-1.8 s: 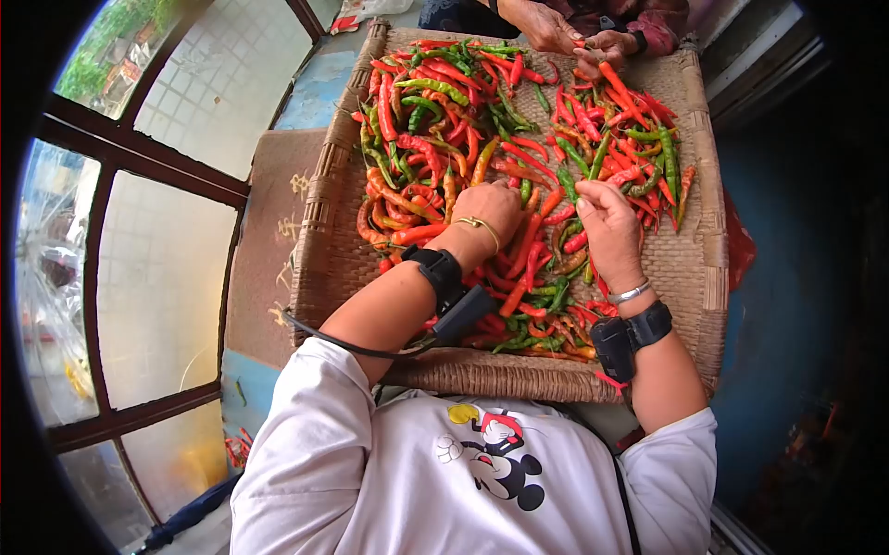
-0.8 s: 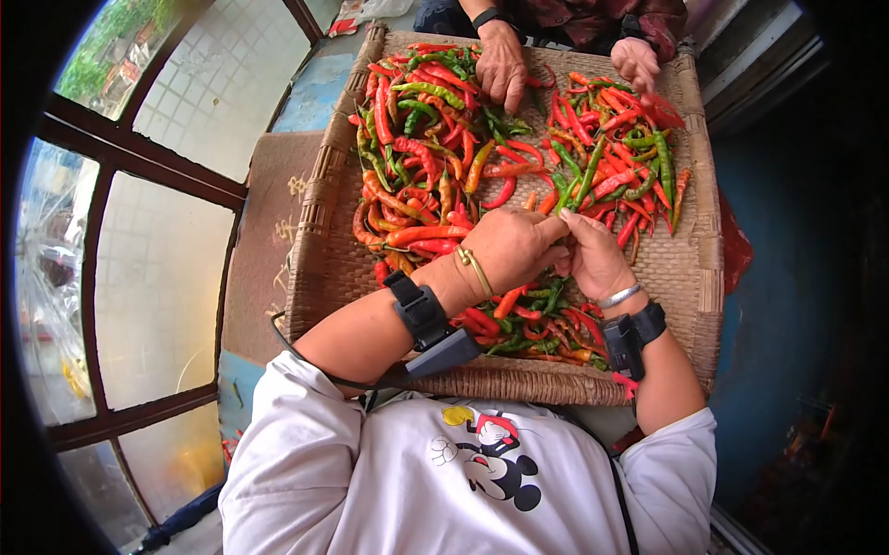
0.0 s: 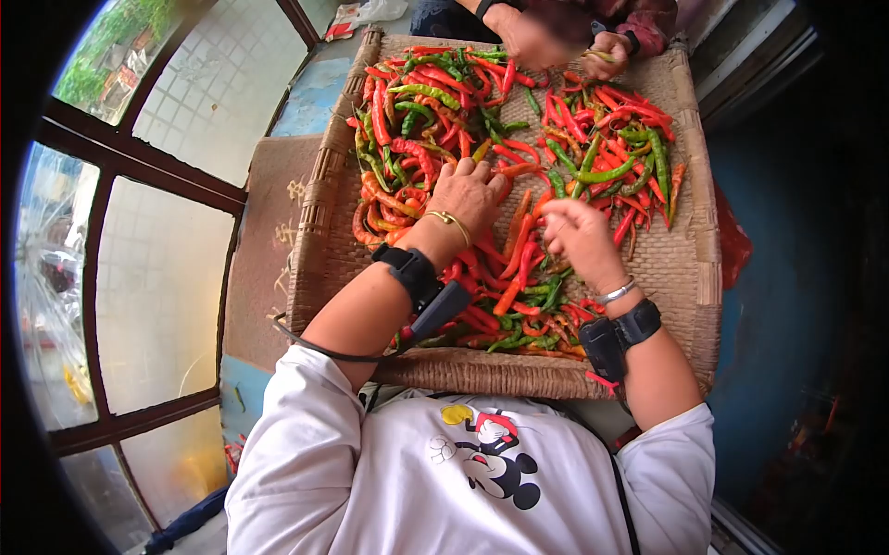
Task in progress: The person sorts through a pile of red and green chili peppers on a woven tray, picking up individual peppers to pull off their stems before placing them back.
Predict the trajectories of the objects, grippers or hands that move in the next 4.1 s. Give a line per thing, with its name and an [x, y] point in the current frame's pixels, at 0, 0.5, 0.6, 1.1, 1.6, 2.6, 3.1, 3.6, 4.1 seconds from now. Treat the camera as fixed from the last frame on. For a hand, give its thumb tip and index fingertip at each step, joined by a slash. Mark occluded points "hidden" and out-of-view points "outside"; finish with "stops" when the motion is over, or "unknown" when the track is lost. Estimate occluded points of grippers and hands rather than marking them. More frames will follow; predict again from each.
orange-green chili pepper: hidden hidden hidden hidden [526, 217] [509, 196] [551, 185] [549, 187] [535, 187]
long green chili pepper: hidden hidden hidden hidden hidden hidden hidden [519, 228] [540, 246]
left hand: [493, 209]/[496, 181] [475, 193]/[477, 181] [467, 184]/[464, 171] [503, 231]/[504, 223] [534, 212]/[536, 200] [445, 197]/[444, 194] [471, 199]/[476, 187] [530, 243]/[526, 202] [507, 221]/[517, 193]
right hand: [550, 216]/[540, 213] [517, 260]/[515, 238] [516, 264]/[514, 252] [521, 253]/[520, 243] [515, 244]/[508, 233] [521, 202]/[512, 211] [544, 196]/[535, 204] [537, 198]/[514, 206] [535, 207]/[518, 218]

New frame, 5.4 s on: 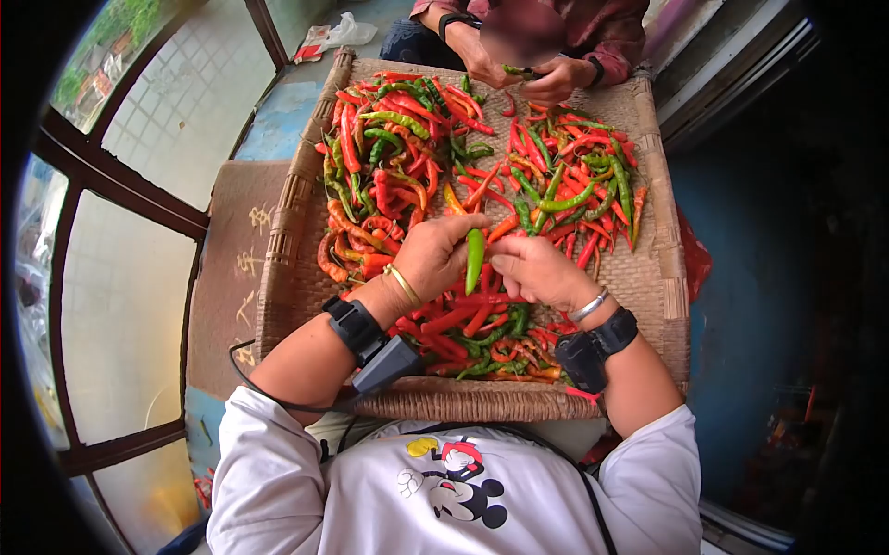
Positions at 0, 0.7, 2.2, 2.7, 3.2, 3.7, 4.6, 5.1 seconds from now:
orange-green chili pepper: hidden [596, 164] [565, 193] [565, 193] hidden hidden hidden hidden
smooth light green chili pepper: [474, 258] [487, 213] [604, 184] stops
brownish orange chili pepper: hidden hidden [485, 238] [502, 245] [553, 204] [557, 209] [565, 218] [565, 218]
left hand: [470, 239]/[483, 217] [477, 232]/[472, 232] [458, 264]/[453, 253] [497, 277]/[493, 252] [458, 231]/[450, 212] [393, 234]/[397, 233] [413, 251]/[420, 245] [487, 242]/[480, 227]
right hand: [493, 258]/[486, 268] [616, 172]/[603, 151] [510, 244]/[506, 237] [512, 227]/[506, 241] [543, 201]/[547, 215] [538, 221]/[550, 210] [507, 254]/[508, 250] [506, 234]/[506, 244]

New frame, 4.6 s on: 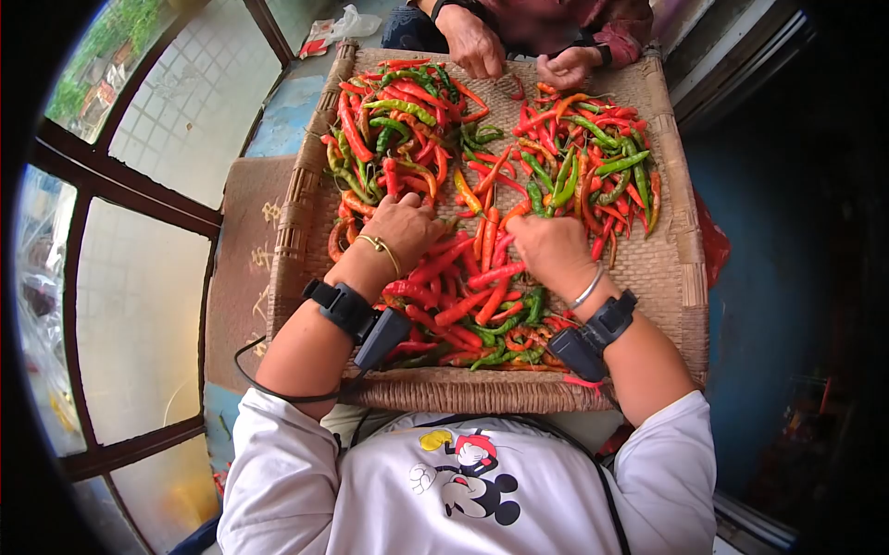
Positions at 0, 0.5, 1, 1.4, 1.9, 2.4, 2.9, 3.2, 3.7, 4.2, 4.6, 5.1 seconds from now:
red chili pepper: hidden [522, 208] [586, 168] hidden hidden hidden hidden hidden hidden hidden hidden hidden
long red chili pepper: [497, 273] [497, 273] [497, 273] [497, 273] [506, 267] [594, 185] hidden hidden hidden hidden hidden hidden
small dark green chili pepper: hidden hidden hidden hidden hidden hidden hidden [543, 253] [560, 245] [602, 199] hidden hidden
left hand: [423, 240]/[431, 233] [497, 228]/[490, 213] [494, 247]/[492, 241] [471, 299]/[461, 285] [486, 276]/[478, 267] [503, 282]/[502, 265] [482, 321]/[493, 310] [476, 273]/[486, 266] [488, 266]/[497, 254] [506, 289]/[506, 273] [481, 312]/[483, 302] [493, 289]/[499, 272]
right hand: [519, 240]/[520, 235] [517, 219]/[518, 229] [576, 168]/[576, 181] [525, 234]/[525, 222] [522, 261]/[528, 253] [604, 186]/[601, 179] [547, 310]/[540, 294] [543, 268]/[545, 254] [552, 252]/[545, 246] [611, 198]/[594, 201] [524, 295]/[520, 278] [522, 292]/[524, 284]

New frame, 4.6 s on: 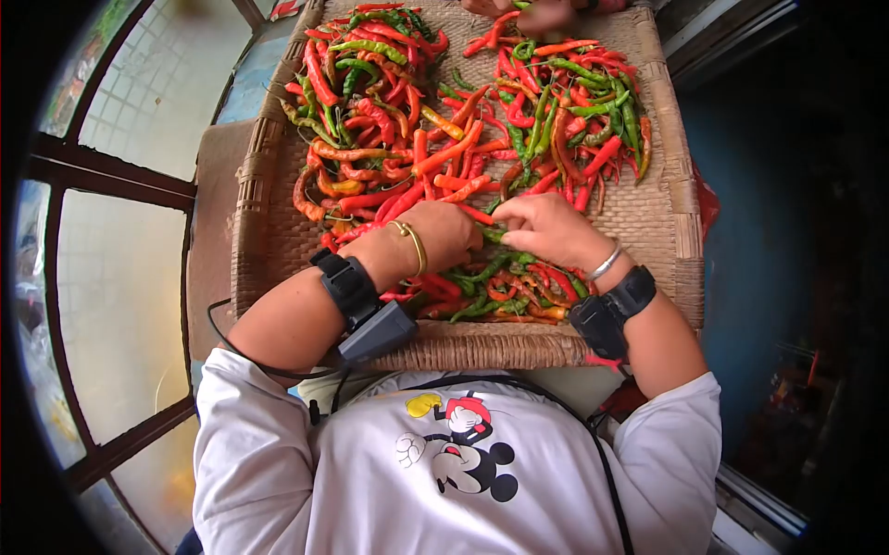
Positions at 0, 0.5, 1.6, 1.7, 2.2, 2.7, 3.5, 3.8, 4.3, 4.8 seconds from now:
curved light red chili pepper: [475, 214] [489, 222] [511, 224] [510, 223] [514, 220] [625, 95] [604, 116] stops
slender green chili pepper: hidden hidden hidden hidden [483, 242] [483, 242] [509, 213] [524, 184] [602, 72] hidden
left hand: [460, 259]/[462, 248] [472, 232]/[478, 214] [495, 228]/[491, 214] [500, 232]/[497, 217] [490, 180]/[483, 166] [481, 250]/[469, 235] [481, 231]/[474, 220] [501, 211]/[496, 204] [488, 283]/[487, 250] [483, 238]/[481, 215]
right hand: [506, 239]/[501, 221] [504, 235]/[506, 227] [511, 219]/[513, 222] [507, 226]/[512, 235] [538, 217]/[521, 218] [646, 117]/[624, 97] [542, 209]/[536, 227] [528, 200]/[516, 203] [625, 128]/[601, 127] [524, 306]/[514, 305]

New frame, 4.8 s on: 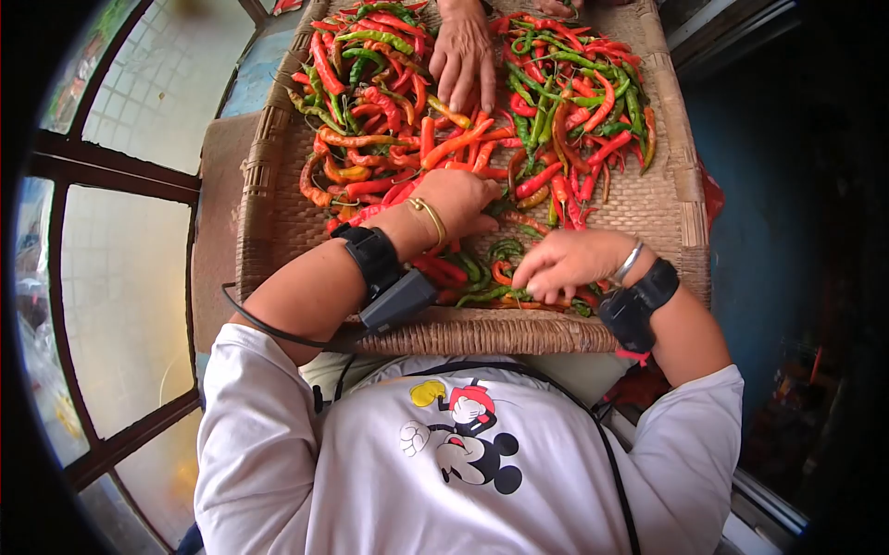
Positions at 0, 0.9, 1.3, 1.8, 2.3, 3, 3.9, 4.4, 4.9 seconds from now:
mottled brown chili pepper: hidden hidden hidden hidden [506, 180] [569, 67] stops
dull green chili pepper: hidden hidden hidden hidden hidden hidden [497, 185] [511, 175] [514, 211]
left hand: [490, 224]/[487, 201] [444, 265]/[458, 266] [481, 216]/[488, 211] [483, 252]/[481, 241] [513, 188]/[492, 191] [479, 260]/[450, 244] [497, 192]/[489, 205] [488, 164]/[485, 180] [501, 165]/[505, 178]
right hand: [531, 290]/[521, 290] [534, 281]/[535, 273] [548, 221]/[545, 211] [524, 246]/[521, 243] [515, 207]/[523, 198] [597, 111]/[579, 114] [502, 227]/[498, 214] [509, 191]/[507, 182] [502, 207]/[509, 209]

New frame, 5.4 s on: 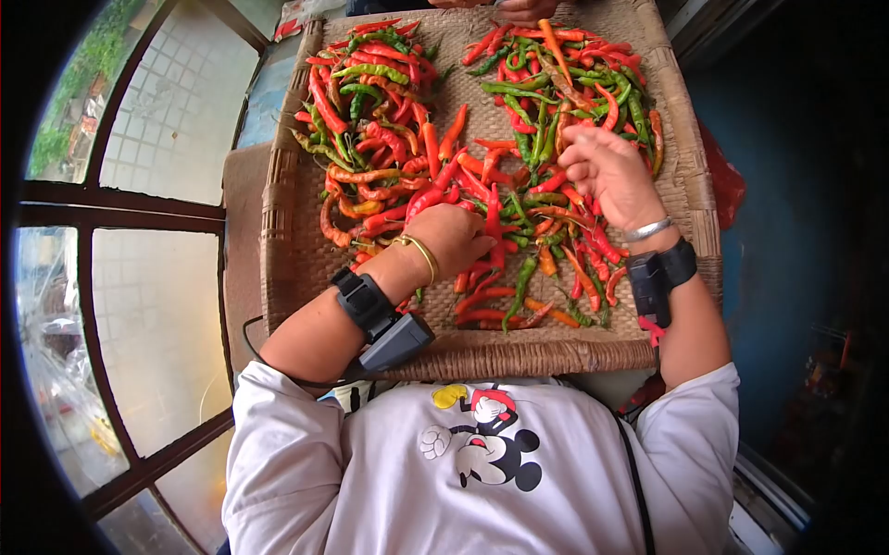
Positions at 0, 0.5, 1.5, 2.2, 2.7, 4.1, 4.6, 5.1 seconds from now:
slender red chili pepper: [493, 222] [495, 222] [607, 91] stops
wrinkled green chili pepper: hidden hidden [507, 227] [549, 215] [533, 197] [519, 185] [533, 182] [524, 194]
wrinkled light green chili pepper: hidden hidden hidden hidden hidden [507, 195] [522, 202] [537, 212]
left hand: [487, 241]/[475, 237] [492, 245]/[484, 242] [489, 240]/[488, 234] [505, 245]/[508, 213] [503, 201]/[512, 219] [504, 203]/[508, 200] [506, 211]/[527, 210] [518, 243]/[528, 239]
right hand: [582, 136]/[566, 135] [499, 227]/[498, 218] [524, 223]/[530, 207] [547, 177]/[560, 198] [534, 184]/[541, 198] [514, 206]/[520, 200] [556, 163]/[539, 165] [546, 182]/[536, 176]

